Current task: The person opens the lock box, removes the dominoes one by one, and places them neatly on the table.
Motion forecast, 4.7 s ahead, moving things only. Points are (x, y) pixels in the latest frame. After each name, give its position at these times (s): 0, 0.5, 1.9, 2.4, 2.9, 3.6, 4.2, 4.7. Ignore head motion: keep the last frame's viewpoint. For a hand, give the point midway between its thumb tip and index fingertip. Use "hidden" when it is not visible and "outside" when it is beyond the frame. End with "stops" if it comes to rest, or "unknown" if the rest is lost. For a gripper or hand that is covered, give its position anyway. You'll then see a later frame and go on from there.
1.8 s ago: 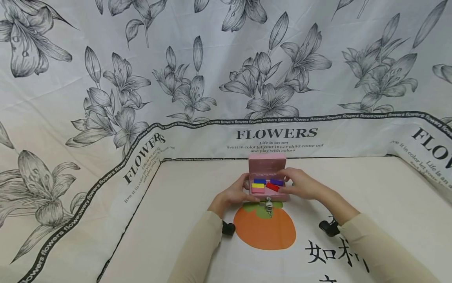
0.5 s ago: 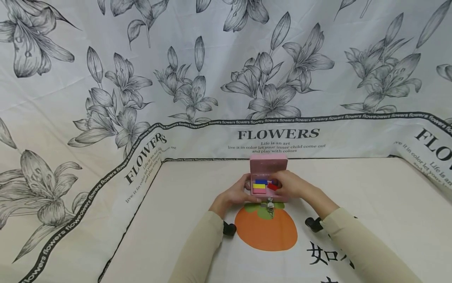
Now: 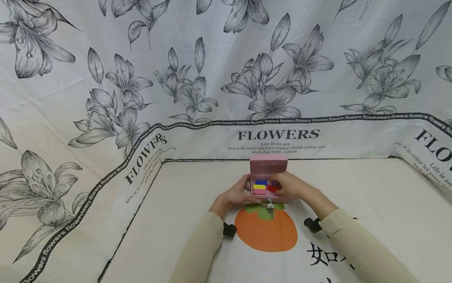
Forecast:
red domino: (272, 189) (271, 189) (271, 191) (273, 188) (275, 184) (281, 182) (288, 183) (296, 184)
right hand: (275, 187) (277, 191) (276, 191) (278, 189) (279, 185) (285, 183) (293, 185) (300, 187)

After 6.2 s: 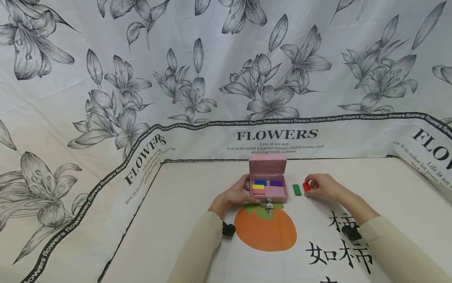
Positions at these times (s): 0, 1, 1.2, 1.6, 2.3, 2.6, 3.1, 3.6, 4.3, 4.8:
right hand: (310, 189) (310, 187) (310, 187) (310, 185) (297, 183) (288, 182) (279, 183) (275, 184) stops

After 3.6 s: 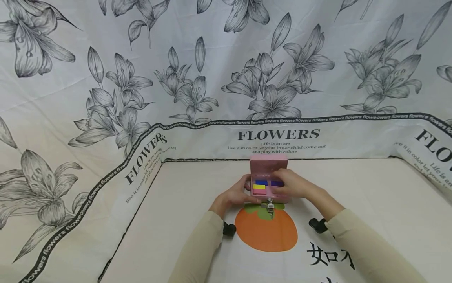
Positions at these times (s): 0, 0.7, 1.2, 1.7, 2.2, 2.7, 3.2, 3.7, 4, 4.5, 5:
purple domino: (277, 183) (275, 184) (272, 187) (271, 187) (272, 188) (271, 189) (271, 187) (272, 183) (274, 182) (281, 182) (292, 184)
right hand: (277, 184) (278, 184) (276, 185) (273, 187) (276, 191) (276, 192) (275, 189) (276, 183) (279, 183) (285, 183) (296, 185)

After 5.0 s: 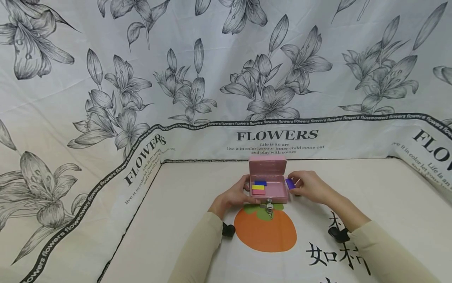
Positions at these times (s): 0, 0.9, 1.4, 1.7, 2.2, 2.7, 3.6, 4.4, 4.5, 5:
purple domino: (290, 184) (313, 186) stops
right hand: (294, 185) (316, 188) (319, 189) (319, 189) (319, 189) (322, 188) (299, 186) (280, 183) (278, 183) (272, 184)

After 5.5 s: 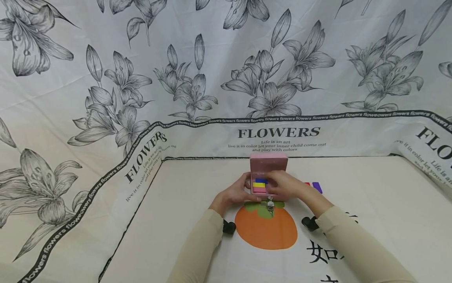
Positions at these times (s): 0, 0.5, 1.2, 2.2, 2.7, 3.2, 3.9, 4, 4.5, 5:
blue domino: (261, 181) (262, 183) (262, 183) (264, 184) (268, 183) (271, 182) (279, 182) (281, 183) (288, 183) (294, 184)
right hand: (269, 183) (269, 185) (266, 186) (269, 186) (271, 185) (276, 183) (284, 182) (285, 183) (293, 184) (298, 185)

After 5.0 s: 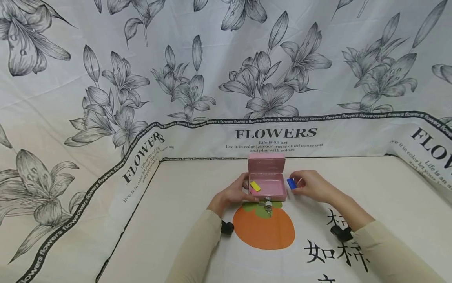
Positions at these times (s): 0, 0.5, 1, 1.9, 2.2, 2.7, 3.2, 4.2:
blue domino: (292, 184) (300, 185) (307, 186) (318, 185) (321, 184) stops
right hand: (296, 185) (304, 186) (312, 188) (322, 186) (326, 186) stops

